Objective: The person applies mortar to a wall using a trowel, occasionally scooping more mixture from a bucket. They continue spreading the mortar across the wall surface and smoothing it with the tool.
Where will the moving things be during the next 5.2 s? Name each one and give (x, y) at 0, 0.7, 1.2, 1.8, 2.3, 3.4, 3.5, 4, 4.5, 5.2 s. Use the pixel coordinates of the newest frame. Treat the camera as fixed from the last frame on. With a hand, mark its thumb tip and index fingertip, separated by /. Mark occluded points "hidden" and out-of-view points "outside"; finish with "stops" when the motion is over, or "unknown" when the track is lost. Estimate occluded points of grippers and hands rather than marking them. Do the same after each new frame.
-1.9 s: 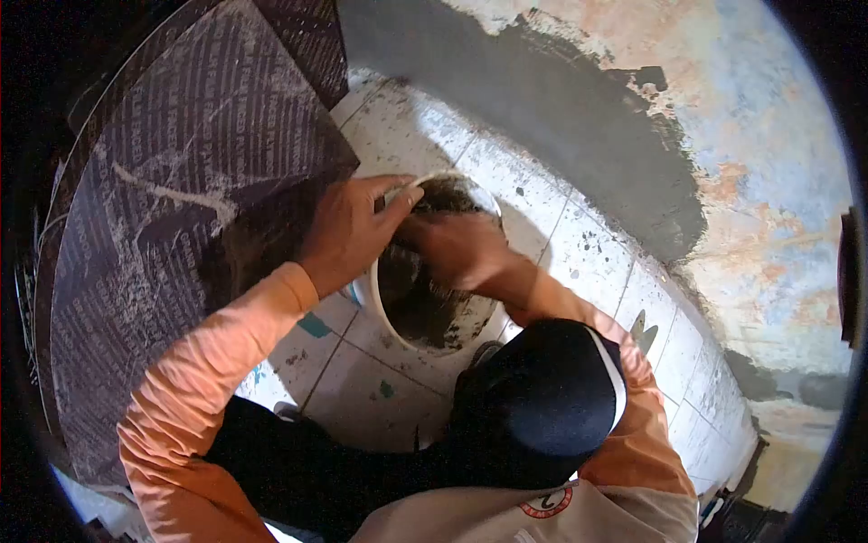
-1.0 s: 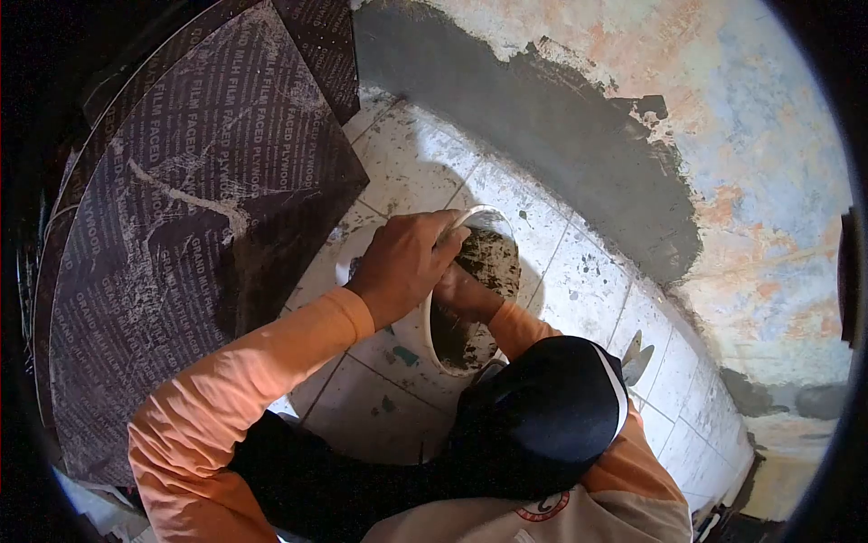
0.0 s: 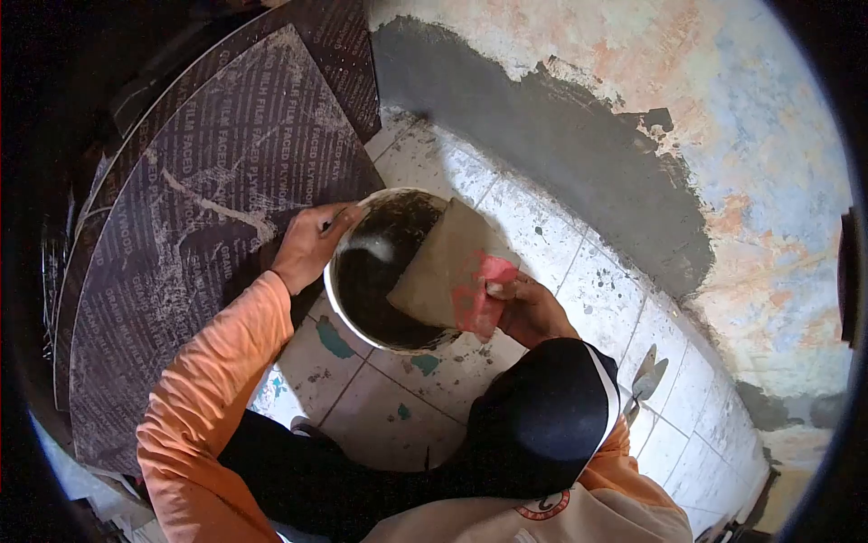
white mortar bucket: (393, 270) (371, 279) (371, 274) stops
red wide-blade plastering scraper: (454, 271) (491, 117) (486, 60) (528, 42) (451, 54) (485, 83) (470, 46) (528, 105) (593, 179) (507, 88)
left hand: (357, 213)/(360, 210) (308, 245)/(316, 240) (311, 236)/(318, 235) stops
right hand: (494, 285)/(475, 266) (486, 124)/(480, 113) (510, 58)/(509, 50) (552, 56)/(536, 49) (477, 68)/(470, 51) (500, 115)/(479, 87) (472, 78)/(455, 53) (526, 127)/(524, 105) (589, 221)/(585, 197) (520, 122)/(525, 108)

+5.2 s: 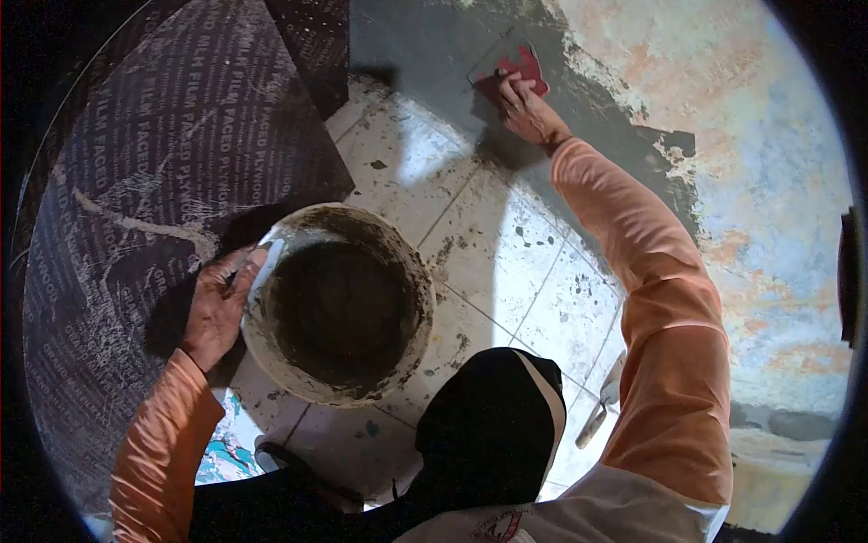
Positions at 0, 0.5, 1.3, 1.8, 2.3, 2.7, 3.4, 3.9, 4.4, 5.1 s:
white mortar bucket: (338, 304) (340, 304) (339, 305) (341, 306) (320, 329) (285, 354) (268, 345) (290, 340) stops
red wide-blade plastering scraper: (510, 71) (612, 226) (467, 70) (596, 202) (553, 227) (469, 160) (519, 68) (555, 207) (481, 54) (570, 111)
left hand: (263, 263)/(273, 255) (264, 256)/(274, 248) (261, 263)/(270, 255) (262, 260)/(272, 252) (236, 301)/(247, 289) (206, 333)/(218, 327) (174, 317)/(186, 311) (206, 297)/(219, 293) (207, 300)/(213, 299) (215, 297)/(222, 292)
right hand: (520, 112)/(528, 97) (611, 270)/(613, 255) (478, 114)/(484, 105) (597, 240)/(598, 227) (559, 242)/(553, 231) (490, 177)/(482, 167) (531, 88)/(519, 82) (567, 234)/(563, 216) (490, 77)/(488, 63) (576, 149)/(572, 132)

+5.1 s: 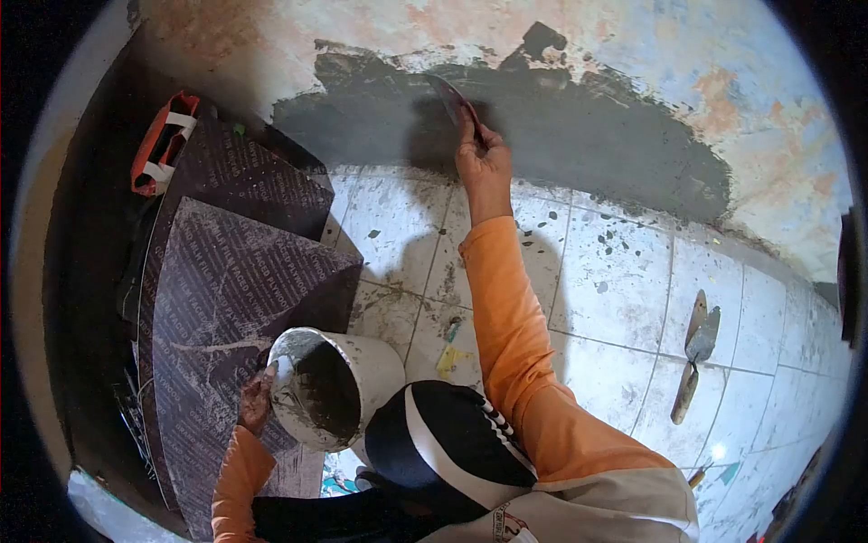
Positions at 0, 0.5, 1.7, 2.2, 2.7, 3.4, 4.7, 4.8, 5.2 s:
red wide-blade plastering scraper: (454, 100) (571, 120) (499, 146) (410, 178) (437, 141) (601, 176) (545, 180) (546, 169) (504, 190)
right hand: (485, 128)/(475, 115) (599, 165)/(587, 140) (524, 173)/(519, 154) (419, 187)/(412, 179) (455, 155)/(448, 143) (615, 209)/(609, 192) (557, 184)/(552, 179) (563, 169)/(557, 164) (520, 196)/(515, 193)

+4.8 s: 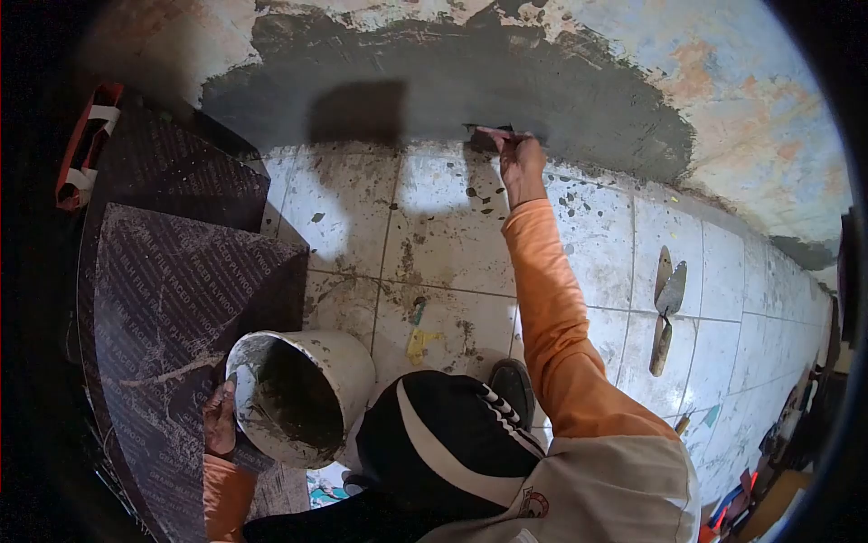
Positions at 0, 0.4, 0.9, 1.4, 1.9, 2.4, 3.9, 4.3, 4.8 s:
red wide-blade plastering scraper: (503, 133) (468, 154) (405, 143) (337, 25) (365, 174) (334, 124) (386, 21) (324, 66) (346, 100)
right hand: (521, 132)/(515, 127) (486, 160)/(480, 157) (412, 139)/(404, 131) (354, 9)/(336, 10) (371, 176)/(371, 170) (338, 103)/(337, 97) (419, 30)/(398, 16) (347, 101)/(307, 69) (341, 124)/(324, 102)

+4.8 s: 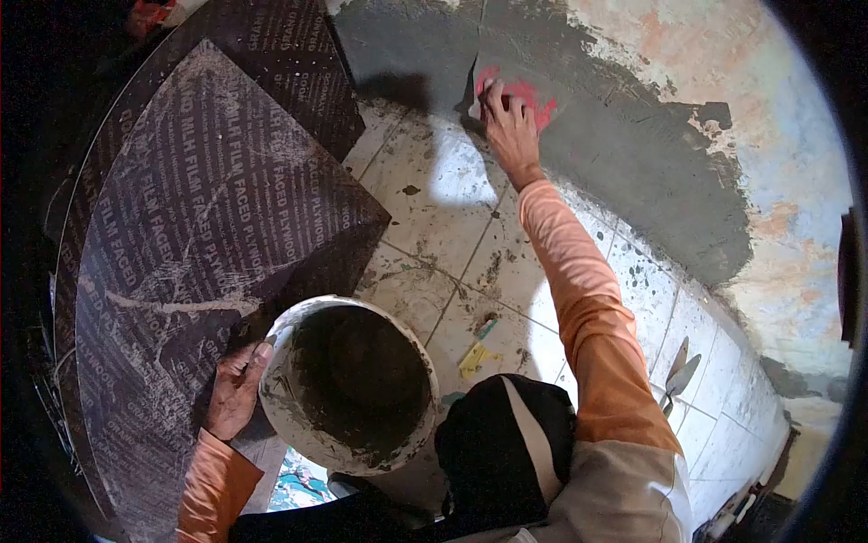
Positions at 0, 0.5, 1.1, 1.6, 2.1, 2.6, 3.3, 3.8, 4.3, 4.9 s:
red wide-blade plastering scraper: (515, 95) (521, 17) (605, 78) (631, 158) (593, 214) (571, 206) (632, 135) (644, 246) (766, 206) (652, 267)
right hand: (496, 113)/(495, 84) (487, 40)/(480, 15) (575, 111)/(571, 81) (611, 192)/(611, 161) (585, 242)/(589, 211) (573, 210)/(570, 205) (653, 150)/(648, 145) (654, 257)/(653, 251) (775, 232)/(772, 221) (660, 276)/(660, 271)

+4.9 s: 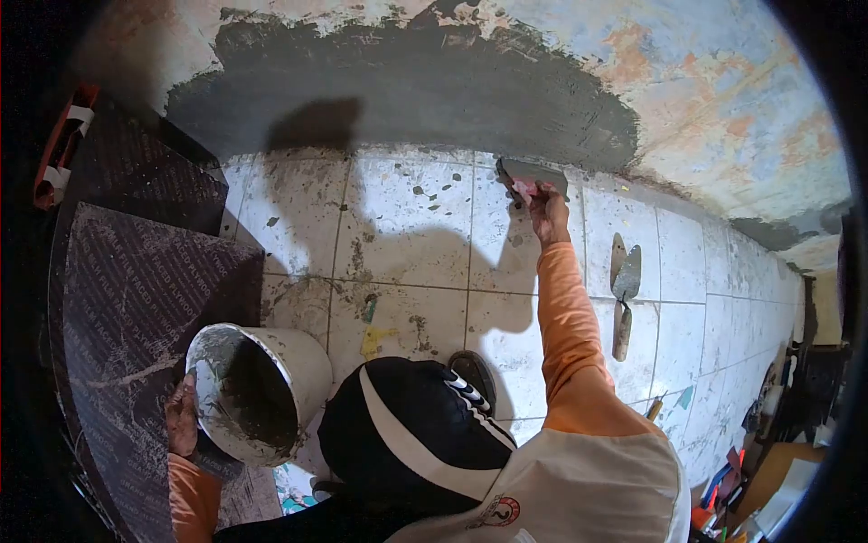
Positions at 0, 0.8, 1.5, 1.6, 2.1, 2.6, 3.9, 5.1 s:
white mortar bucket: (256, 394) (260, 388) (256, 391) (258, 391) (254, 390) (258, 404) (280, 411) (254, 408)
red wide-blade plastering scraper: (532, 181) (578, 99) (616, 85) (656, 99) (492, 294) (399, 227) hidden (304, 382)
left hand: (187, 381)/(198, 376) (191, 386)/(199, 380) (187, 382)/(198, 375) (189, 380)/(197, 374) (198, 390)/(202, 378) (200, 399)/(205, 383) (245, 384)/(248, 355) (196, 384)/(212, 370)
right hand: (546, 185)/(543, 181) (599, 122)/(593, 110) (650, 94)/(640, 87) (681, 120)/(668, 109) (507, 309)/(500, 296) (420, 240)/(414, 235) (282, 381)/(272, 377) (311, 355)/(296, 341)

